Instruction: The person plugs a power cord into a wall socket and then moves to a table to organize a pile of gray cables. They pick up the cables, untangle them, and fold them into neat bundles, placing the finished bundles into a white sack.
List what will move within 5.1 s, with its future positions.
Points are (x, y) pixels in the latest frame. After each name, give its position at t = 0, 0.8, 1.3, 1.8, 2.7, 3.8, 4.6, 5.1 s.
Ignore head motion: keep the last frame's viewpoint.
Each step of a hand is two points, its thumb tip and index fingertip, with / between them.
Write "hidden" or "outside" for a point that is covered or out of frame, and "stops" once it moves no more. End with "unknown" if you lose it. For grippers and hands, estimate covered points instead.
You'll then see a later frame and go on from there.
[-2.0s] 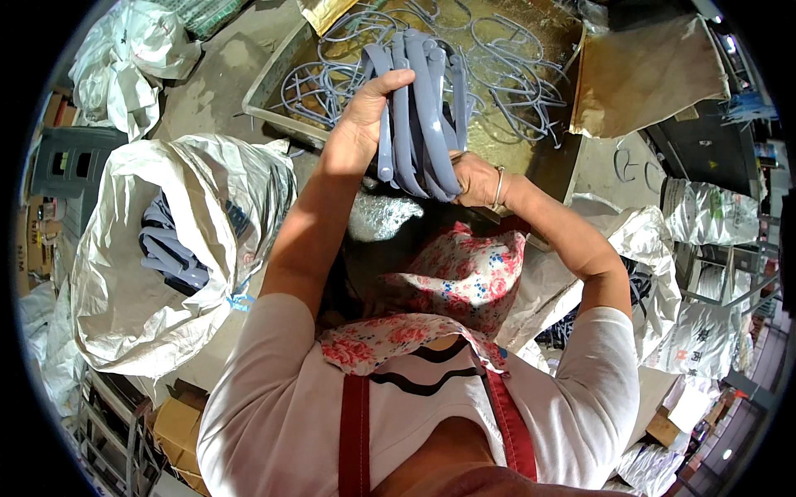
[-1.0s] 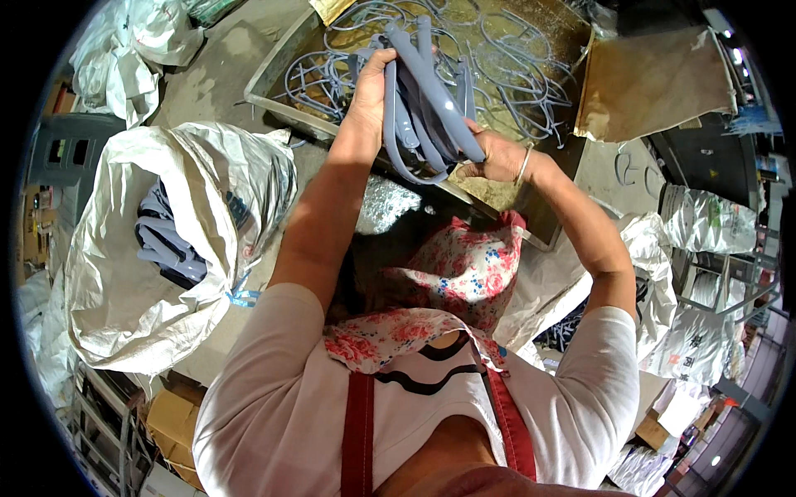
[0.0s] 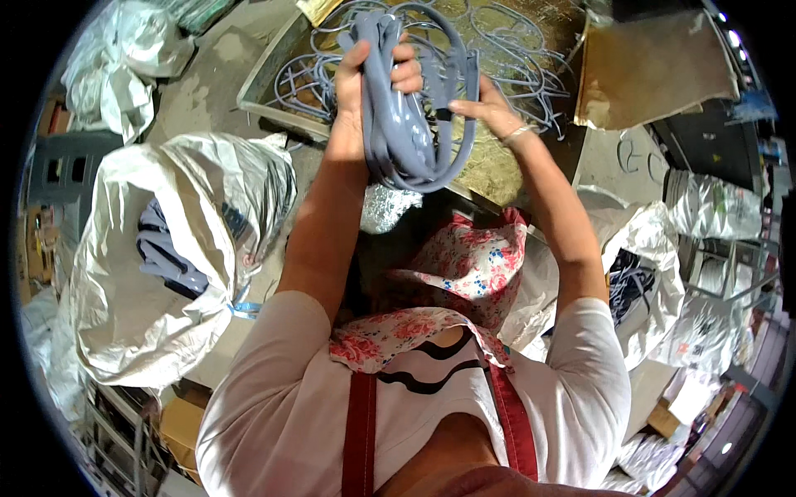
bundle of gray plastic straps: (408, 99) (375, 107) (453, 50) (126, 213) (207, 169) (142, 252) hidden hidden
left hand: (352, 51)/(402, 41) (331, 61)/(391, 42) (416, 66)/(356, 43) unknown
right hand: (449, 105)/(449, 83) (423, 121)/(423, 111) (508, 87)/(539, 64) (126, 203)/(124, 121) (153, 175)/(147, 159) (416, 122)/(428, 120) (452, 143)/(462, 143) (476, 163)/(492, 153)

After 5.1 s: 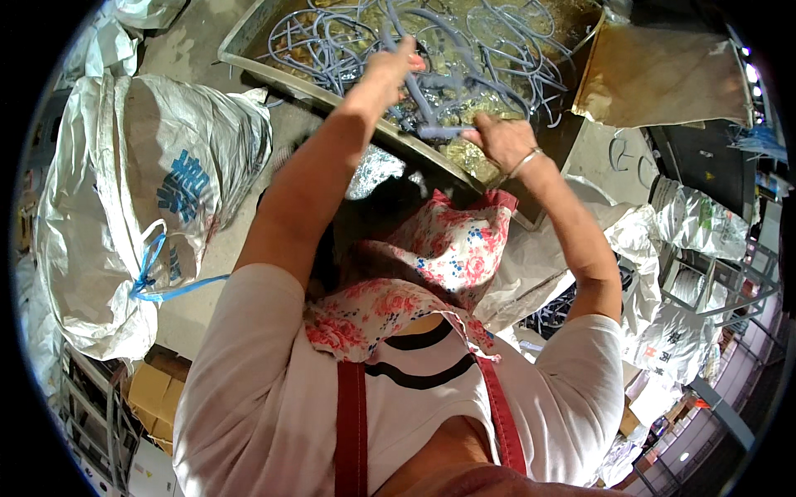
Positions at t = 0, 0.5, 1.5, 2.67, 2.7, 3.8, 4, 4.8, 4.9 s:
bundle of gray plastic straps: (429, 75) (457, 43) (420, 37) (360, 32) (365, 35) (356, 36) (360, 46) (391, 53) (374, 50)
left hand: (409, 42)/(415, 61) (455, 60)/(449, 52) (440, 51)/(436, 45) outside outside outside (380, 15)/(380, 14) (380, 10)/(389, 16) (360, 1)/(369, 7)
right hand: (466, 135)/(484, 128) (476, 68)/(477, 51) (489, 32)/(492, 21) (480, 16)/(483, 9) (481, 18)/(484, 11) (471, 83)/(489, 82) (453, 93)/(465, 99) (435, 77)/(439, 80) (469, 76)/(463, 82)

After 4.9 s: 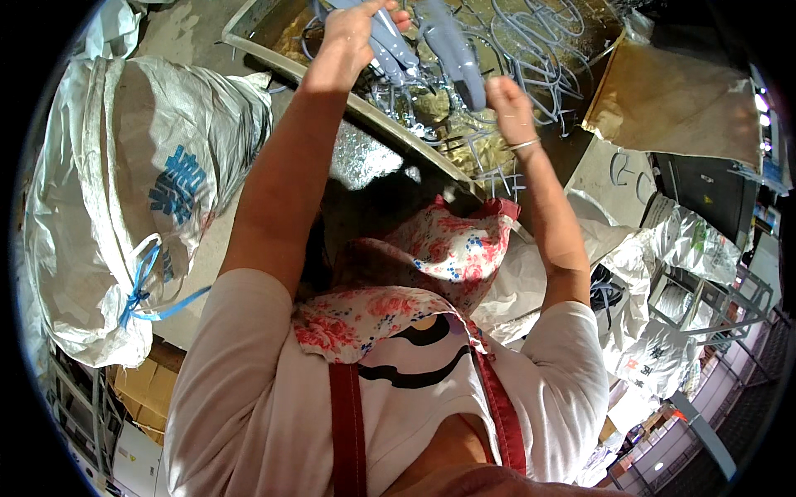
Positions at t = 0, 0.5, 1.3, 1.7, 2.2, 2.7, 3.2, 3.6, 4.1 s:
bundle of gray plastic straps: (392, 47) (368, 32) (378, 47) (373, 46) (442, 36) (423, 47) (363, 38) (325, 22) (340, 22)
left hand: outside/(391, 1) outside outside outside (466, 39)/(469, 16) (460, 46)/(455, 23) outside outside outside
right hand: (487, 84)/(479, 88) (531, 71)/(527, 83) (455, 113)/(485, 94) (538, 92)/(542, 86) (543, 38)/(515, 13) outside (409, 120)/(421, 85) (418, 118)/(430, 106) (544, 97)/(545, 89)

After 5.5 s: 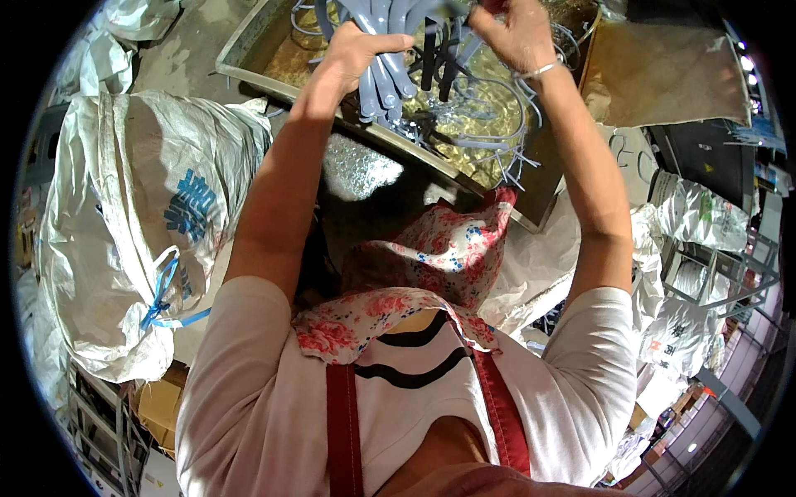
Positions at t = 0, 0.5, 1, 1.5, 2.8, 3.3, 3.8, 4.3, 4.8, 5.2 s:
bundle of gray plastic straps: (388, 52) (356, 53) (367, 55) (389, 50) (379, 27) (426, 43) (411, 60) (396, 84) (379, 101) (306, 131)
left hand: (409, 42)/(407, 35) (346, 4)/(358, 9) (347, 7)/(363, 16) (352, 10)/(363, 13) (390, 16)/(387, 10) (450, 107)/(451, 65) (366, 13)/(399, 32) (386, 35)/(408, 36) (313, 79)/(379, 64) (187, 245)/(253, 197)
right hand: (465, 19)/outside (451, 65)/(454, 70) (424, 72)/(409, 27) (425, 73)/(438, 57) (640, 283)/(675, 288) (500, 19)/(479, 26) (467, 96)/(475, 82) (432, 184)/(419, 161) (427, 107)/(411, 93) (370, 114)/(359, 74)

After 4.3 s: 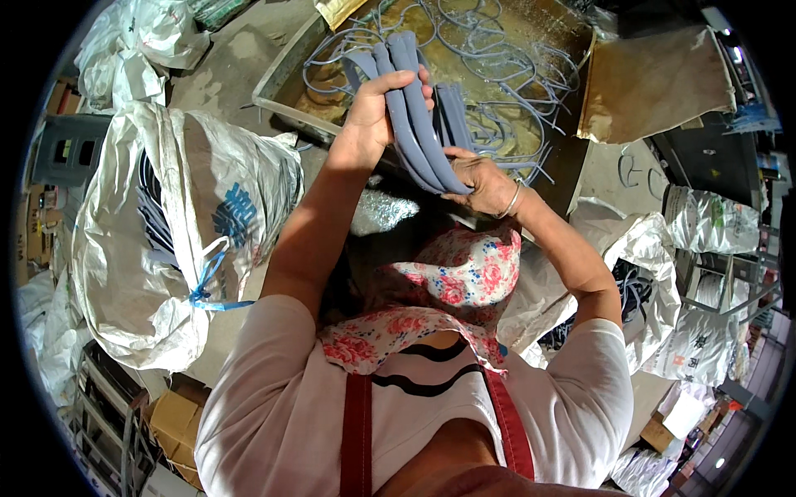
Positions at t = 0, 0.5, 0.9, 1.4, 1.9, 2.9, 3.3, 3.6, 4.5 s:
bundle of gray plastic straps: (417, 118) (403, 132) (350, 146) (143, 222) (176, 194) (169, 221) stops
white woven sack with blue tie: (180, 230) (180, 230) (180, 230) (180, 230) (172, 245) (189, 241) stops
left hand: (407, 74)/(424, 75) (354, 107)/(405, 97) (256, 218)/(321, 178) (50, 359)/(46, 306) (103, 332)/(93, 314) (93, 385)/(73, 378) (389, 95)/(391, 81) (399, 96)/(397, 99) (426, 82)/(431, 88)
right hand: (452, 206)/(440, 185) (444, 137)/(430, 125) (397, 140)/(387, 108) (110, 129)/(119, 101) (135, 188)/(136, 171) (305, 50)/(308, 38) (512, 137)/(516, 137) (530, 145)/(538, 153) (496, 83)/(500, 79)

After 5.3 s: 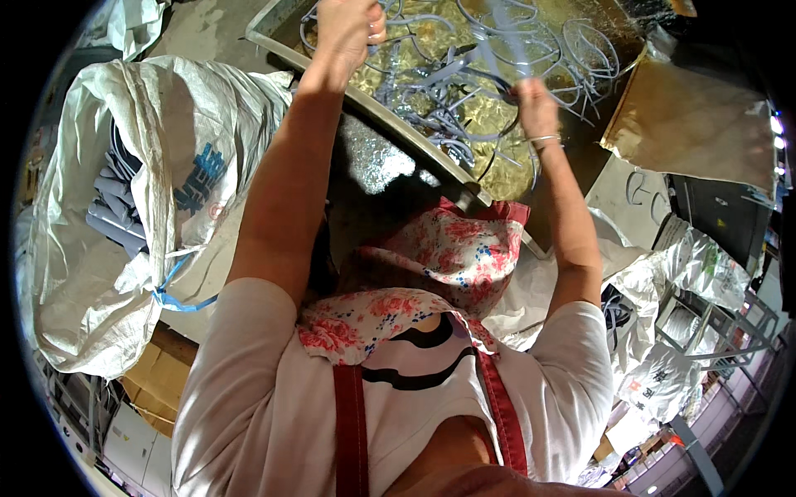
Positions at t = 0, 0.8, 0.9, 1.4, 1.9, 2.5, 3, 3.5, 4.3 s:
bundle of gray plastic straps: (371, 27) (386, 33) (361, 27) (412, 29) (379, 37) (412, 27) (398, 20) (415, 33) outside
left hand: outside outside/(398, 4) outside/(396, 3) (451, 61)/(442, 49) outside (442, 14)/(436, 17) (439, 36)/(433, 37) (443, 24)/(437, 30) outside
right hand: (522, 85)/(517, 91) (507, 50)/(513, 57) (482, 69)/(492, 75) (450, 32)/(452, 47) (547, 87)/(553, 85) (512, 58)/(512, 40) (502, 76)/(505, 72) (446, 90)/(452, 44) outside

